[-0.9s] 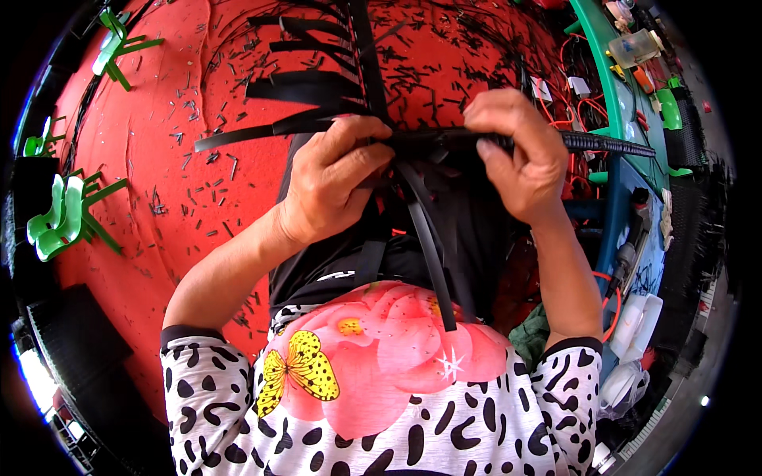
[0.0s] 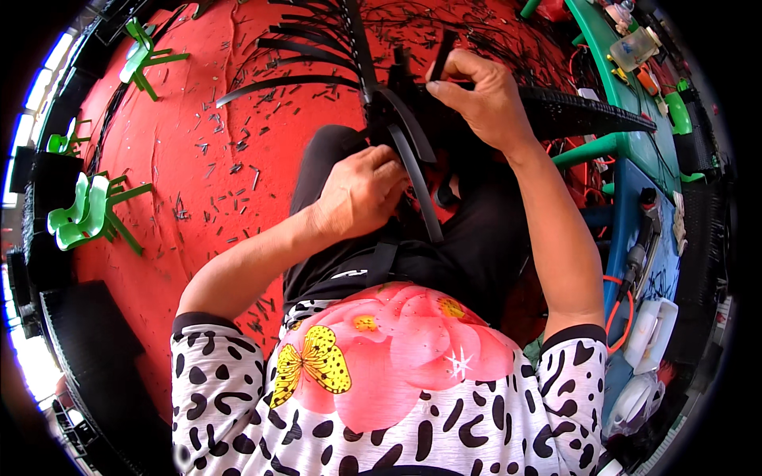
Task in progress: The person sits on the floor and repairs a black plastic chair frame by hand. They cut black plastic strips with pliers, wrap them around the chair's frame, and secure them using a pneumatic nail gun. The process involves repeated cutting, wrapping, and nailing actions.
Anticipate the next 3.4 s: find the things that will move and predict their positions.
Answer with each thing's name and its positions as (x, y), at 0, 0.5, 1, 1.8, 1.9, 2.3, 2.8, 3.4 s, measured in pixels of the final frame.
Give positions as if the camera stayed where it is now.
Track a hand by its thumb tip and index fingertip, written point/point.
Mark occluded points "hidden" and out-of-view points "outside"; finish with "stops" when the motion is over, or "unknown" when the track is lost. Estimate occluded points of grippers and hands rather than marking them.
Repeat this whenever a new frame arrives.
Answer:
black woven chair frame: (399, 105) (395, 106) (409, 104) (401, 124) (401, 126) (402, 122) (395, 126) (391, 139)
black plastic wrapping strip: (442, 59) (435, 71) (467, 87) (468, 90) (455, 75) (476, 87) (466, 105) (460, 101)
long black plastic strip: (416, 181) (423, 181) hidden hidden hidden hidden (443, 137) (408, 224)
left hand: (399, 187)/(403, 177) (437, 196)/(453, 177) (421, 117)/(416, 103) (427, 125)/(422, 118) (429, 130)/(422, 124) (423, 136)/(429, 114) (405, 185)/(413, 167) (341, 226)/(345, 210)
right hand: (431, 89)/(443, 85) (424, 95)/(430, 91) (444, 95)/(451, 106) (461, 110)/(469, 144) (454, 93)/(464, 125) (453, 136)/(464, 137) (413, 124)/(407, 121) (415, 136)/(406, 129)

